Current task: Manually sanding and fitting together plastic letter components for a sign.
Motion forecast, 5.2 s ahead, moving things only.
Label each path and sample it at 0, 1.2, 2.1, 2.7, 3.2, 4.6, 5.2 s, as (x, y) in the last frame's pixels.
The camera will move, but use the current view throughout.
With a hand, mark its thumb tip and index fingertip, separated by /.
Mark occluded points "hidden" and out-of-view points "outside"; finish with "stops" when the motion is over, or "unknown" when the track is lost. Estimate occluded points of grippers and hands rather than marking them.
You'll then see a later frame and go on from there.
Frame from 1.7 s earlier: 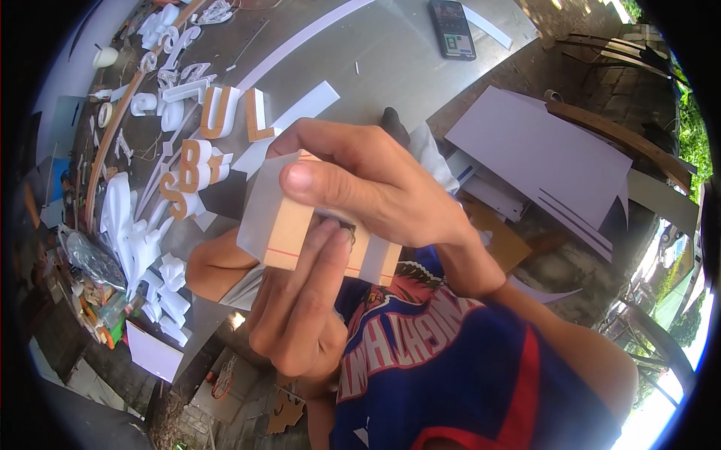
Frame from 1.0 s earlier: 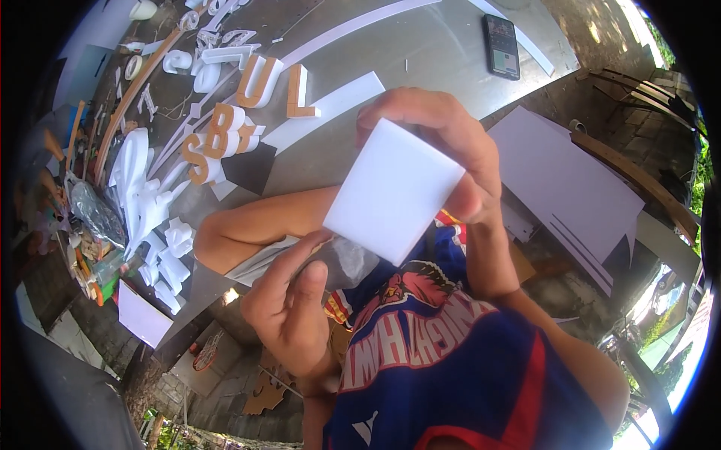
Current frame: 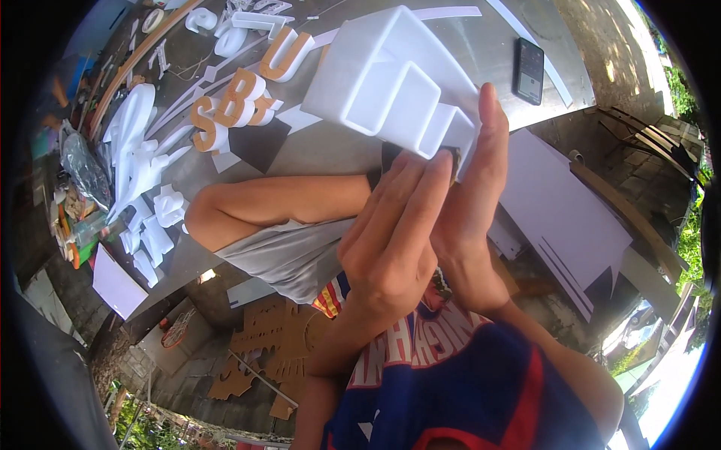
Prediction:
white plastic letter E with tan backing: (389, 88) (398, 106) (512, 95) (428, 134) (423, 134) (439, 132) (462, 91)
folded piece of dark sandpaper: (434, 161) (481, 159) (336, 224) (450, 213) (467, 191) (430, 174) (455, 201)
left hand: (414, 186)/(436, 152) (437, 204)/(471, 164) (315, 264)/(316, 219) (426, 225)/(447, 190) (414, 209)/(462, 172) (410, 206)/(419, 157) (427, 217)/(434, 169)
right hand: (485, 114)/(448, 81) (531, 115)/(481, 100) (518, 101)/(457, 60) (536, 152)/(488, 110) (493, 139)/(503, 115) (472, 153)/(499, 135) (506, 119)/(514, 123)

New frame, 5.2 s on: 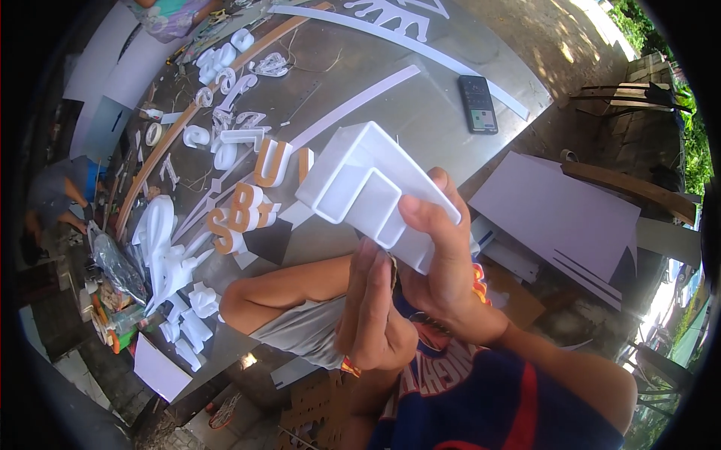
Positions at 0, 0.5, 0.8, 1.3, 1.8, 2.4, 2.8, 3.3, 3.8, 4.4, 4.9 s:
white plastic letter E with tan backing: (372, 189) (437, 186) (465, 197) (380, 249) (384, 234) (352, 249) (413, 258) (444, 249) (437, 200) (424, 201) (412, 189)
folded piece of dark sandpaper: (386, 268) (316, 290) (354, 304) (338, 304) (338, 272) (393, 324) (328, 322) (376, 312) (393, 274) (417, 272) (384, 234)
left hand: (368, 284)/(366, 251) (306, 329)/(294, 285) (337, 328)/(332, 283) (313, 281)/(296, 243) (332, 277)/(303, 241) (362, 340)/(356, 334) (307, 365)/(302, 337) (376, 314)/(352, 312) (393, 290)/(410, 242) (415, 285)/(438, 247) (387, 250)/(410, 207)
right hand: (403, 199)/(427, 190) (455, 186)/(392, 181) (441, 180)/(392, 172) (380, 285)/(350, 187) (487, 180)/(377, 196) (373, 213)/(338, 211) (450, 206)/(375, 205) (462, 192)/(389, 204) (444, 198)/(412, 173) (429, 189)/(404, 179) (425, 183)/(393, 181)

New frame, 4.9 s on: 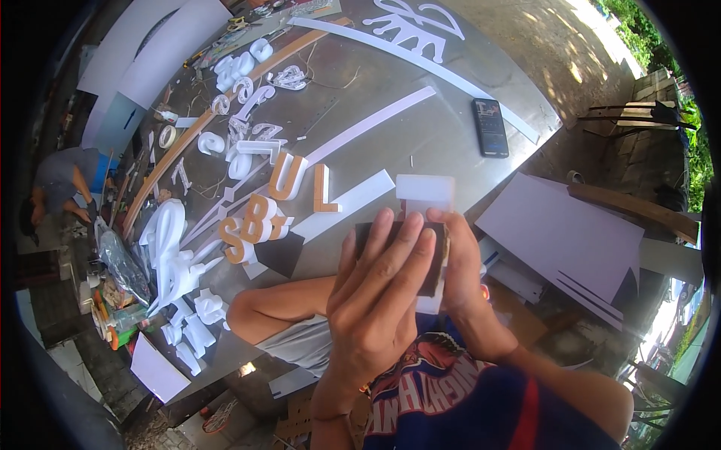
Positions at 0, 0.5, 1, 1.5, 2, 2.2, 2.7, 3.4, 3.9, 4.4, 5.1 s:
white plastic letter E with tan backing: (426, 214) (453, 245) (466, 247) (432, 227) (403, 231) (410, 293) (457, 318) (441, 240) (407, 254) (417, 292) (417, 177)
folded piece of dark sandpaper: (400, 256) (317, 245) (362, 291) (439, 289) (422, 314) (351, 332) (365, 351) (354, 328) (317, 313) (344, 274) (353, 273)
left hand: (402, 272)/(426, 233) (325, 251)/(323, 217) (360, 304)/(355, 259) (438, 298)/(462, 266) (419, 321)/(433, 285) (359, 357)/(359, 308) (367, 376)/(365, 327) (356, 354)/(347, 301) (324, 327)/(316, 275) (360, 267)/(330, 218) (375, 264)/(356, 241)
right hand: (438, 209)/(408, 206) (473, 191)/(415, 207) (487, 191)/(414, 215) (444, 216)/(411, 211) (420, 230)/(390, 212) (409, 280)/(373, 232) (449, 312)/(411, 286) (482, 205)/(408, 189) (440, 201)/(368, 221) (444, 222)/(376, 241) (480, 191)/(408, 175)

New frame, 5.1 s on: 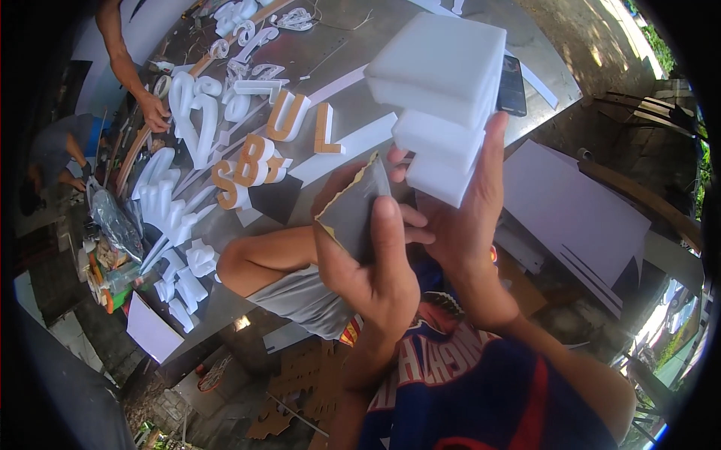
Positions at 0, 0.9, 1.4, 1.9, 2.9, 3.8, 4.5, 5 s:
white plastic letter E with tan backing: (439, 101) (451, 115) (457, 129) (472, 122) (467, 119) (538, 173) (515, 136) (471, 122)
folded piece of dark sandpaper: (355, 211) (463, 196) (449, 199) (473, 210) hidden (388, 297) (428, 281) (427, 272)
left hand: (383, 201)/(360, 174) (462, 220)/(471, 182) (462, 232)/(467, 189) (464, 231)/(471, 186) (468, 228)/(480, 188) (398, 311)/(394, 279) (433, 320)/(434, 259) (425, 281)/(425, 235)
right hand: (514, 124)/(428, 101) (453, 180)/(486, 108) (497, 155)/(482, 123) (502, 153)/(474, 125) (517, 131)/(478, 116) (534, 127)/(483, 102) (510, 122)/(458, 115) (505, 122)/(448, 105)

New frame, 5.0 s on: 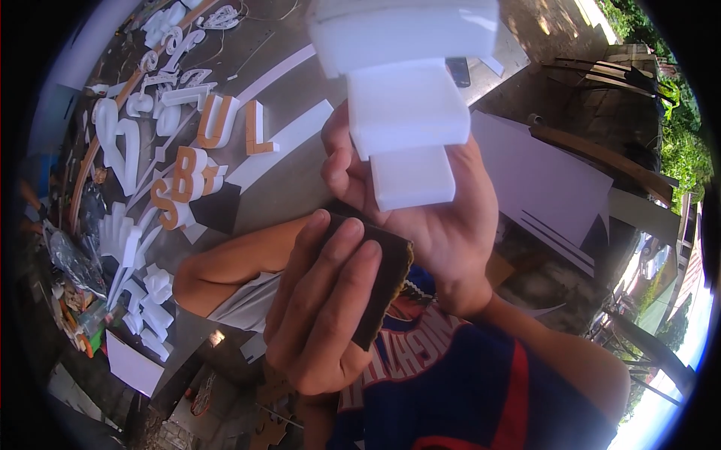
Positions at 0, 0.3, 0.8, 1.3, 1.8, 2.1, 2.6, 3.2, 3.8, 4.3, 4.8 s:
white plastic letter E with tan backing: (406, 96) (403, 82) (330, 100) (343, 100) (332, 112) (301, 128) (323, 94) (268, 151) (228, 135) (266, 120) (308, 110)
folded piece of dark sandpaper: (372, 276) (351, 237) (396, 188) (393, 202) (379, 227) (360, 242) (304, 180) (300, 180) stops
left hand: (369, 289)/(361, 235) (333, 244)/(332, 190) (373, 205)/(389, 154) (365, 230)/(380, 185) (367, 242)/(353, 194) (415, 268)/(343, 175) (320, 183)/(305, 160) (246, 132)/(273, 128) (198, 140)/(221, 107) (257, 85)/(289, 80) (296, 71)/(329, 74)
right hand: (447, 92)/(375, 79) (449, 99)/(372, 78) (428, 97)/(358, 112) (441, 92)/(373, 99) (432, 115)/(363, 118) (376, 136)/(338, 141) (360, 91)/(366, 83) (354, 240)/(336, 201) (549, 111)/(545, 86) (404, 132)/(419, 127) (399, 140)/(413, 138)

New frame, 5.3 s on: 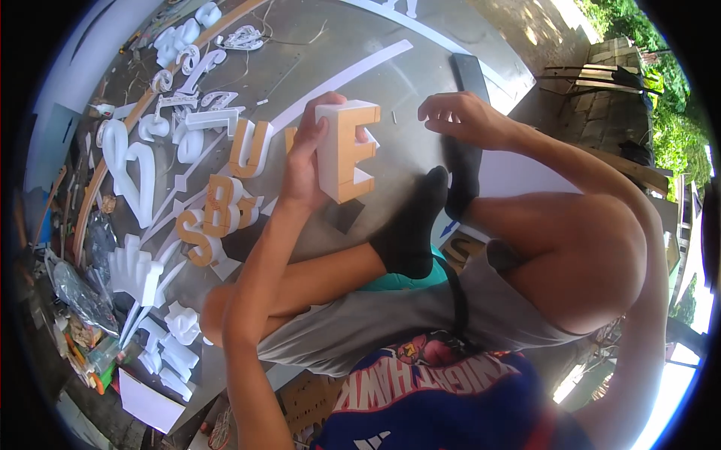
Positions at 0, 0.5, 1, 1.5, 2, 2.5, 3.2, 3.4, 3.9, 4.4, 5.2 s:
white plastic letter E with tan backing: (347, 150) (306, 169) (242, 182) (245, 192) (252, 190) (263, 193) (285, 192) (297, 192) (297, 188) (292, 187) (302, 183)
left hand: (327, 115)/(345, 99) (304, 155)/(293, 113) (246, 184)/(220, 133) (244, 212)/(224, 155) (257, 208)/(229, 153) (237, 195)/(247, 132) (258, 173)/(265, 125) (264, 171)/(273, 126) (247, 165)/(257, 116) (245, 161)/(253, 118) (262, 157)/(271, 119)
right hand: (435, 126)/(431, 121) (349, 141)/(321, 117) (289, 157)/(252, 138) (299, 177)/(249, 162) (284, 193)/(253, 158) (294, 164)/(261, 147) (307, 153)/(283, 142) (318, 151)/(294, 140) (293, 146)/(276, 128) (291, 145)/(275, 130) (301, 140)/(284, 124)

